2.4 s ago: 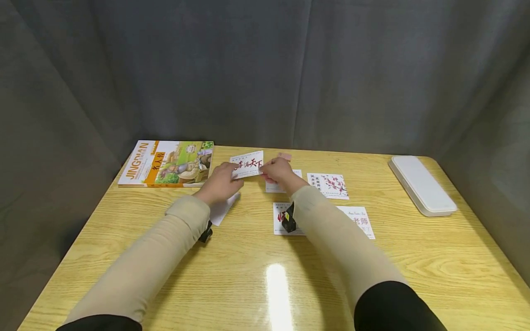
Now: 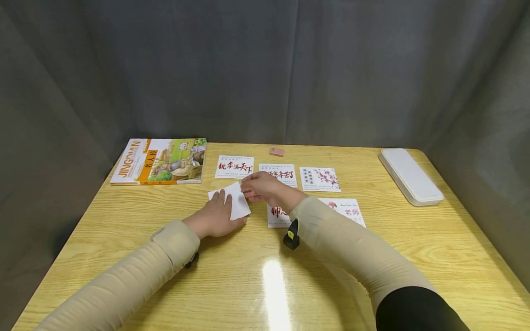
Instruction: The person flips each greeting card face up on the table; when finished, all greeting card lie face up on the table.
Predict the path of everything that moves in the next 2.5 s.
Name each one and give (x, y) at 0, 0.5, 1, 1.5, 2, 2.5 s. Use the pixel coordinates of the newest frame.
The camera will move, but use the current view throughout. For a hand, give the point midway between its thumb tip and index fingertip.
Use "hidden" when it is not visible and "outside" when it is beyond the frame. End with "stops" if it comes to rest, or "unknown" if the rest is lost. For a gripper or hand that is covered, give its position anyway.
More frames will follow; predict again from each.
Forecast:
white greeting card with red calligraphy: (232, 201) (235, 194) (244, 186) (246, 187) (249, 186) hidden
left hand: (240, 204) (242, 200) (230, 189) (228, 181) (228, 179) unknown
right hand: (243, 184) (246, 182) (257, 175) (255, 182) (255, 182) unknown

